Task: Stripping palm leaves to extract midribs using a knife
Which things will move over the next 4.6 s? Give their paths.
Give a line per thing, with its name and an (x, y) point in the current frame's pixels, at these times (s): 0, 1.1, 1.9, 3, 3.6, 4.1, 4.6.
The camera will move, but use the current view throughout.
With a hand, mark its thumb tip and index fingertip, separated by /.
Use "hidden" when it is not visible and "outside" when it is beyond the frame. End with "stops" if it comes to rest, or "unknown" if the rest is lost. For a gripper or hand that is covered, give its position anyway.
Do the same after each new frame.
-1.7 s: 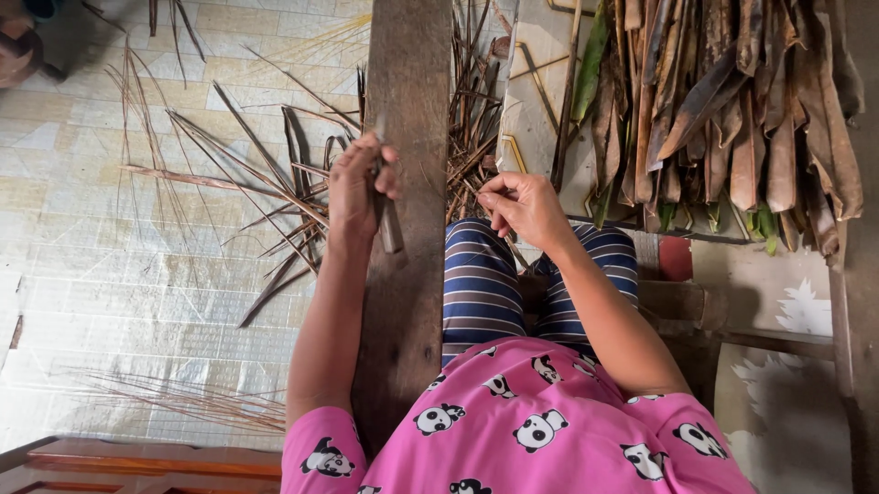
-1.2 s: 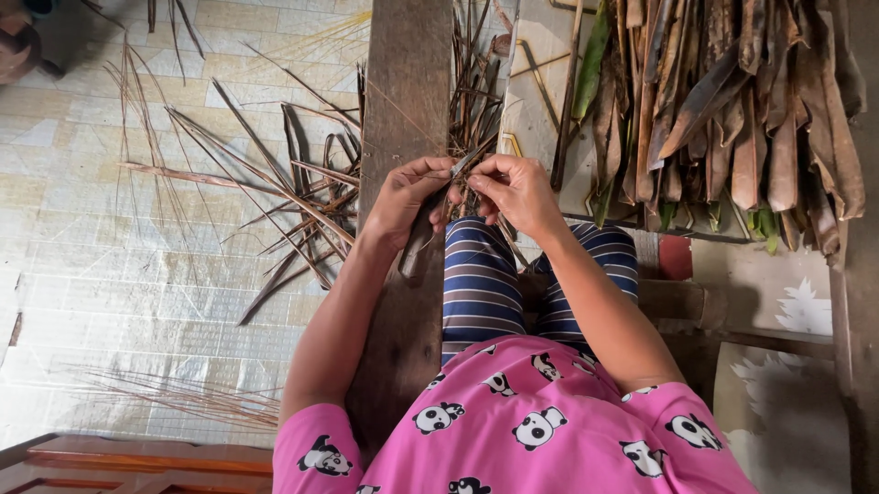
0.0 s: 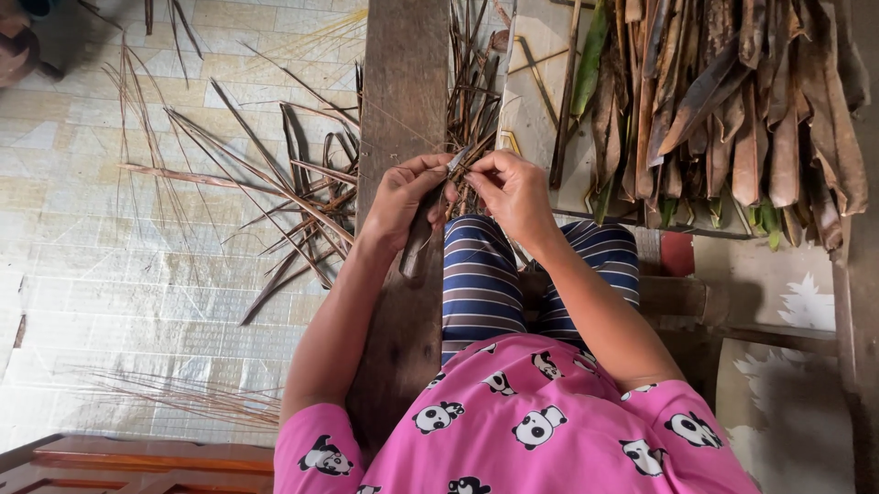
small wooden-handled knife: (430, 209) (363, 185) (402, 198) (373, 191) (418, 206) (436, 213) (401, 195)
thin palm leaf midrib: (448, 156) (459, 172) (457, 169) (456, 166) (452, 159) (456, 156) (462, 166)
left hand: (445, 171)/(451, 159) (340, 138)/(341, 126) (401, 152)/(402, 149) (358, 142)/(360, 125) (428, 163)/(435, 150) (453, 177)/(462, 162) (394, 146)/(395, 131)
right hand: (471, 172)/(470, 169) (488, 190)/(490, 187) (471, 183)/(476, 181) (486, 186)/(489, 185) (477, 180)/(480, 175) (476, 175)/(479, 169) (493, 189)/(490, 183)

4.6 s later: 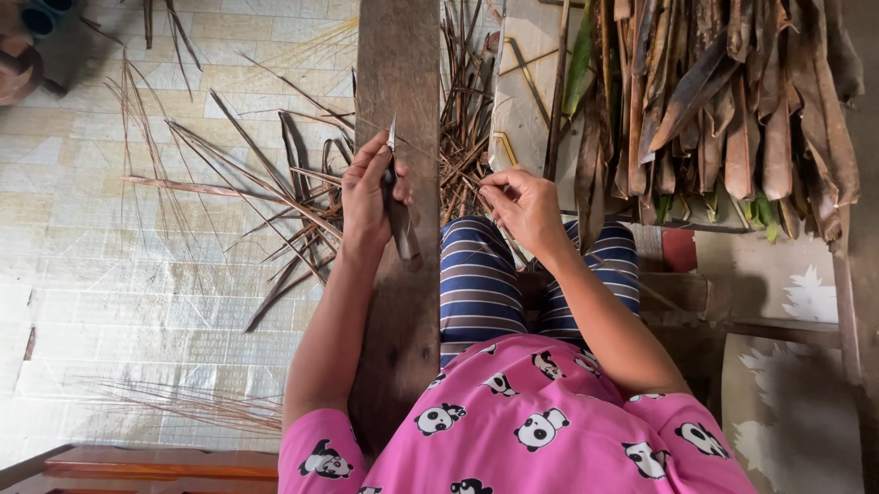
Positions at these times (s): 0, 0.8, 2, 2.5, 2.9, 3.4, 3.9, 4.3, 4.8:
small wooden-handled knife: (394, 199) (436, 218) (433, 215) (418, 212) (401, 205) (404, 207) (431, 219) (395, 201) (438, 221)
thin palm leaf midrib: (453, 169) (449, 161) (446, 162) (447, 171) (452, 178) (468, 156) (447, 161) (448, 178) (452, 164)
left hand: (385, 151)/(386, 137) (455, 182)/(461, 174) (452, 179)/(456, 171) (433, 171)/(435, 167) (409, 163)/(410, 157) (405, 161)/(409, 141) (451, 180)/(456, 174) (392, 157)/(397, 148) (456, 181)/(462, 172)
right hand: (484, 190)/(482, 184) (471, 180)/(472, 175) (467, 174)/(469, 171) (467, 183)/(467, 180) (490, 201)/(489, 199) (512, 204)/(509, 201) (470, 182)/(469, 180) (480, 195)/(477, 194) (469, 185)/(466, 186)

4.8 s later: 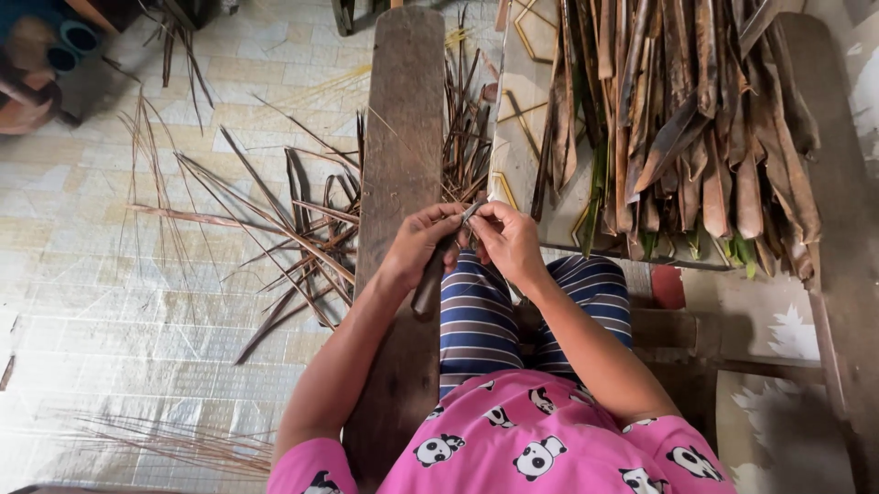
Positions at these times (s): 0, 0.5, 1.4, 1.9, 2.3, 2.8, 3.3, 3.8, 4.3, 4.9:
small wooden-handled knife: (442, 252) (412, 244) (395, 230) (440, 257) (437, 256) (378, 226) (440, 249) (403, 236) (427, 246) (422, 242)
thin palm leaf midrib: (456, 200) (452, 217) (482, 248) (462, 205) (457, 207) (468, 243) (459, 208) (457, 219) (451, 202) (450, 209)
left hand: (460, 217)/(465, 209) (423, 201)/(426, 197) (385, 190)/(387, 181) (460, 220)/(466, 209) (459, 222)/(464, 217) (360, 189)/(361, 176) (455, 217)/(462, 205) (406, 196)/(409, 188) (442, 213)/(449, 200) (438, 208)/(440, 204)
right hand: (472, 220)/(469, 221) (470, 239)/(465, 242) (504, 268)/(504, 276) (473, 218)/(472, 224) (477, 232)/(476, 235) (502, 267)/(504, 271) (470, 219)/(469, 219) (487, 247)/(488, 253) (462, 213)/(460, 220) (468, 223)/(466, 225)

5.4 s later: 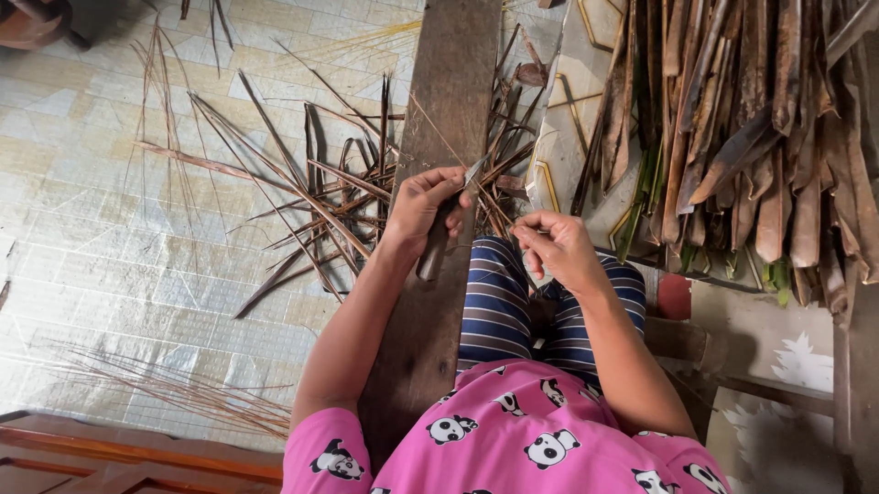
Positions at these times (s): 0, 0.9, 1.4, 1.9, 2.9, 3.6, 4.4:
small wooden-handled knife: (445, 217) (462, 229) (440, 217) (462, 231) (472, 235) (425, 206) (457, 228)
left hand: (462, 178)/(466, 173) (482, 194)/(488, 186) (447, 171)/(454, 152) (487, 197)/(491, 191) (498, 201)/(503, 193) (425, 162)/(428, 152) (482, 192)/(488, 185)
right hand: (517, 231)/(513, 233) (518, 216)/(517, 218) (524, 232)/(524, 236) (523, 229)/(523, 232) (519, 208)/(519, 206) (532, 230)/(532, 230) (516, 207)/(517, 206)

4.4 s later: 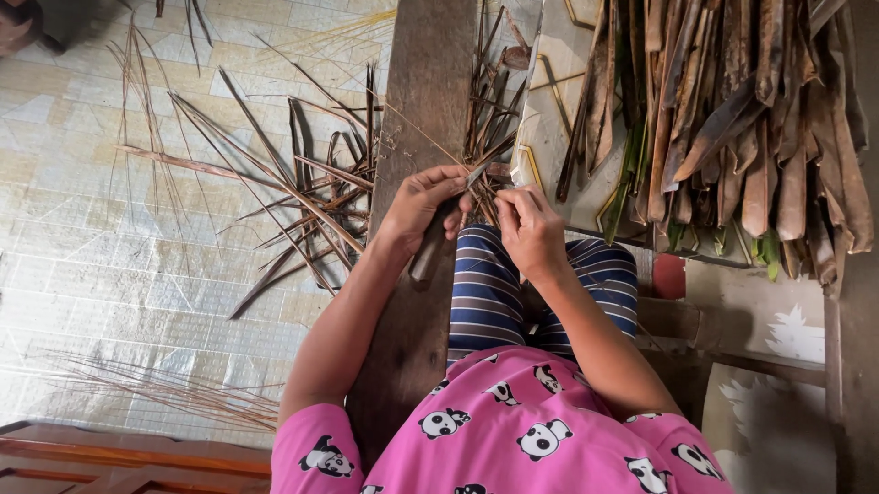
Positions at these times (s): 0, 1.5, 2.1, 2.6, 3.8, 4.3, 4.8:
small wooden-handled knife: (441, 220) (441, 223) (385, 189) (461, 231) (450, 223) (422, 204) (452, 225)
thin palm leaf midrib: (485, 188) (489, 197) (504, 219) (500, 197) (494, 193) (491, 207) (500, 194)
left hand: (465, 181)/(470, 173) (465, 184)/(472, 180) (372, 149)/(375, 139) (484, 198)/(493, 190) (476, 186)/(479, 184) (431, 162)/(432, 161) (472, 188)/(477, 174)
right hand: (500, 195)/(500, 194) (507, 217)/(502, 221) (545, 247)/(541, 248) (512, 209)/(508, 211) (510, 206)/(512, 208) (509, 227)/(512, 228) (517, 212)/(520, 210)

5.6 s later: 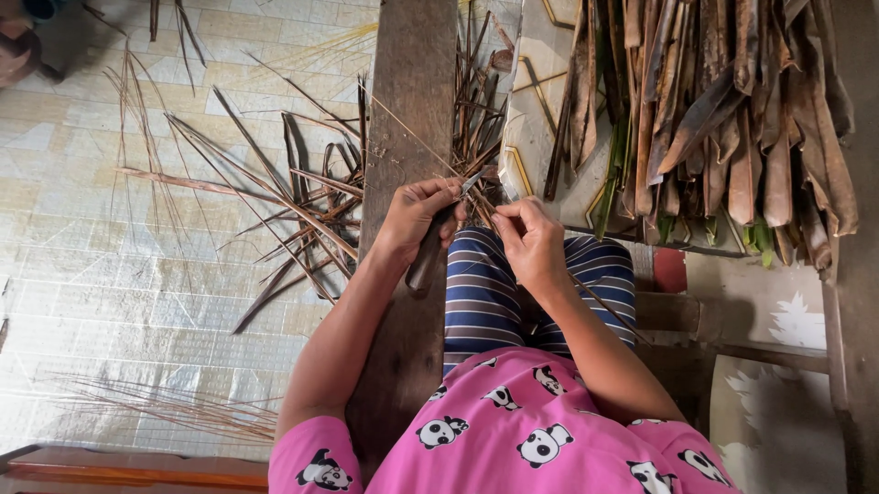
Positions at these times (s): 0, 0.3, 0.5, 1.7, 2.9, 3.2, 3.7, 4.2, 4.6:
small wooden-handled knife: (437, 228) (417, 215) (385, 196) (378, 200) (442, 233) (440, 232) (394, 203) (449, 233) (433, 227)
thin palm leaf midrib: (483, 200) (483, 207) (488, 207) (493, 210) (488, 202) (488, 203) (494, 222) (489, 207) (488, 212)
left hand: (460, 190)/(464, 187) (424, 174)/(429, 173) (372, 155)/(377, 147) (367, 155)/(374, 146) (463, 195)/(468, 188) (464, 195)/(466, 192) (387, 158)/(391, 147) (471, 198)/(476, 193) (451, 186)/(454, 188)
right hand: (494, 214)/(498, 210) (497, 224)/(500, 222) (506, 225)/(511, 222) (509, 228)/(514, 227) (496, 215)/(497, 211) (493, 214)/(494, 211) (513, 239)/(513, 237) (497, 220)/(498, 217) (501, 228)/(503, 226)

